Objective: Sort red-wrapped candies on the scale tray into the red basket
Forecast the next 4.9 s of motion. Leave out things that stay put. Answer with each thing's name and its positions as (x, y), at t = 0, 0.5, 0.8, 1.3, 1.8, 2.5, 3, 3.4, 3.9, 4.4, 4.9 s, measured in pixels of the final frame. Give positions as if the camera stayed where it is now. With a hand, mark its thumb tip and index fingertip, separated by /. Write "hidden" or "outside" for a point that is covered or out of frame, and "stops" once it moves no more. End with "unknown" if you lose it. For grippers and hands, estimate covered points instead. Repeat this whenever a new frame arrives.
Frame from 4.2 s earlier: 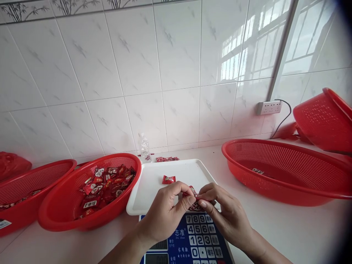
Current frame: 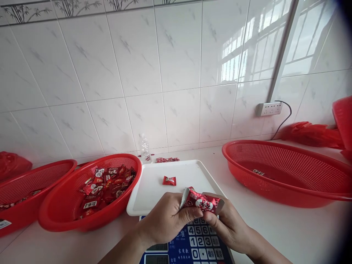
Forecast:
large red double-happiness candy packet: (202, 202) (200, 203) (202, 199) (199, 204) (196, 199) (198, 208) (198, 201) (180, 183) (169, 191) stops
left hand: (206, 210)/(211, 217) (206, 211)/(209, 215) (203, 205)/(203, 211) (195, 196)/(195, 204) (194, 198)/(193, 201) (211, 219)/(203, 223) (207, 209)/(206, 212) (181, 183)/(180, 182) (140, 171)/(149, 160) (122, 199)/(125, 194) (119, 187)/(116, 181)
right hand: (205, 215)/(201, 223) (205, 221)/(201, 222) (203, 209)/(204, 217) (200, 201)/(191, 182) (205, 192)/(207, 209) (203, 203)/(212, 220) (201, 200)/(206, 214) (197, 191)/(193, 184) (197, 191)/(191, 184) (198, 191)/(193, 185) (199, 190)/(193, 187)

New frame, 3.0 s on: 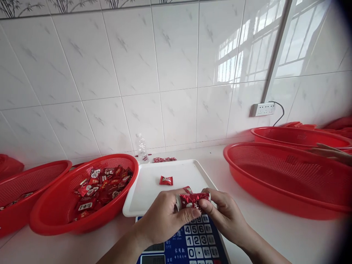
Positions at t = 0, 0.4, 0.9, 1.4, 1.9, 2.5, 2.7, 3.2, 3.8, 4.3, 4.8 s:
large red double-happiness candy packet: (194, 200) (177, 182) (166, 191) stops
small red wrapped candy: (188, 190) (188, 190) (188, 190) (188, 190) (188, 190) (188, 190) (188, 190) (188, 190) (184, 196) (178, 179) (225, 154)
red candy with round white emblem: hidden hidden hidden hidden hidden (159, 179) (161, 180) (165, 181) (153, 181) stops
red candy with white and gold print: hidden hidden hidden hidden (108, 178) (155, 169) (157, 167) (159, 169) (125, 163) stops
left hand: (203, 208)/(202, 211) (178, 183)/(177, 181) (137, 171)/(146, 160) (118, 200)/(121, 194) (115, 187)/(113, 181) (159, 170)/(160, 163) (163, 171)/(162, 160) (166, 169)/(165, 163) (133, 154)/(133, 149) (125, 153)/(130, 151) (127, 154)/(132, 151)
right hand: (197, 199)/(203, 213) (194, 190)/(190, 183) (193, 190)/(188, 183) (195, 190)/(190, 184) (195, 189)/(190, 186) (196, 189)/(190, 185) (196, 190)/(189, 186) (196, 190)/(189, 187) (178, 207)/(171, 184) (176, 183)/(173, 180) (220, 156)/(219, 156)

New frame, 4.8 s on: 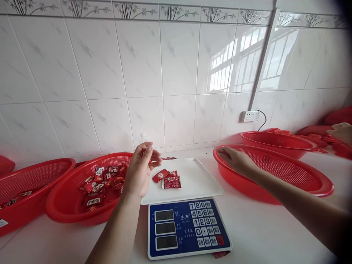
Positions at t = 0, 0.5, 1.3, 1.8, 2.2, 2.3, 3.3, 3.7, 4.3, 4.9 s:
large red double-happiness candy packet: (172, 183) (172, 183) (179, 172) (236, 176) (284, 180) stops
small red wrapped candy: (222, 152) hidden hidden hidden hidden (232, 169) stops
red candy with white and gold print: (147, 155) (157, 160) (164, 162) (173, 163) (183, 166) (190, 171) (193, 180) stops
left hand: (152, 146)/(153, 145) (158, 149)/(159, 147) (168, 154)/(165, 151) (179, 168)/(175, 151) (187, 172)/(180, 154) (190, 180)/(182, 157) (147, 172)/(148, 172) unknown
right hand: (218, 153)/(217, 154) (200, 169)/(197, 155) (177, 173)/(177, 173) (230, 163)/(229, 162) (196, 159)/(193, 164) (188, 167)/(188, 177) (184, 193)/(180, 185) stops

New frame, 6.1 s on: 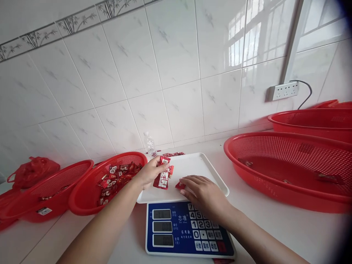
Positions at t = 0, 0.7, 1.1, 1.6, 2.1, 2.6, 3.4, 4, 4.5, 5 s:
large red packet with white label: (162, 180) (170, 185) (170, 185) (175, 186) stops
dark red rectangular candy with white label: (164, 160) (156, 158) (175, 170) (183, 167) stops
small orange-red candy: (171, 171) (164, 172) (164, 172) (164, 172) (163, 174) stops
orange-red candy with gold print: hidden hidden hidden hidden hidden (165, 185) (185, 179) (192, 190) (188, 189) (189, 189)
left hand: (172, 164)/(170, 162) (161, 161)/(159, 154) (172, 172)/(173, 162) (180, 193)/(182, 179) (168, 183)/(168, 175) (165, 180)/(169, 177) (183, 177)/(180, 173) (190, 186)/(184, 191) (190, 182)/(186, 192) (190, 182)/(183, 196)
right hand: (182, 189)/(179, 184) (180, 196)/(175, 187) (184, 186)/(180, 179) (186, 185)/(187, 186) (186, 185)/(186, 184) (183, 189)/(180, 183) (185, 183)/(187, 189) (182, 194)/(189, 199) (184, 196)/(190, 202) (184, 195)/(187, 203)

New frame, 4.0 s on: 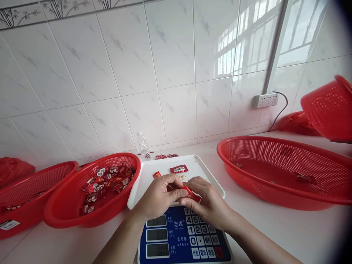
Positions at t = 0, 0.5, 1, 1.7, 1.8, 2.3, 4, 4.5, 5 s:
orange-red candy with gold print: (191, 194) (187, 193) (189, 192) (182, 191) stops
left hand: (189, 189)/(183, 194) (189, 185)/(185, 195) (190, 185)/(181, 200) (193, 191)/(178, 203) (195, 193)/(179, 204) (196, 196)/(180, 203) unknown
right hand: (181, 198)/(187, 202) (184, 200)/(188, 207) (185, 199)/(185, 207) (183, 209)/(183, 210) (182, 212)/(181, 210) (184, 211)/(184, 212) (183, 184)/(182, 182) stops

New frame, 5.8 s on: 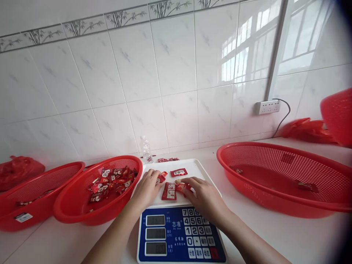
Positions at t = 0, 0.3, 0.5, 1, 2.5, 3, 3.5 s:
orange-red candy with gold print: (182, 188) (182, 187) (182, 187) (182, 183) (193, 188) stops
left hand: (161, 182)/(163, 177) (163, 170)/(167, 170) (158, 165)/(160, 162) (183, 186)/(186, 190) (188, 192)/(192, 203) stops
right hand: (183, 186)/(180, 183) (184, 189)/(180, 183) (186, 186)/(180, 182) (183, 184)/(180, 175) (186, 190)/(185, 207) (184, 190)/(191, 204) (185, 191)/(185, 206)

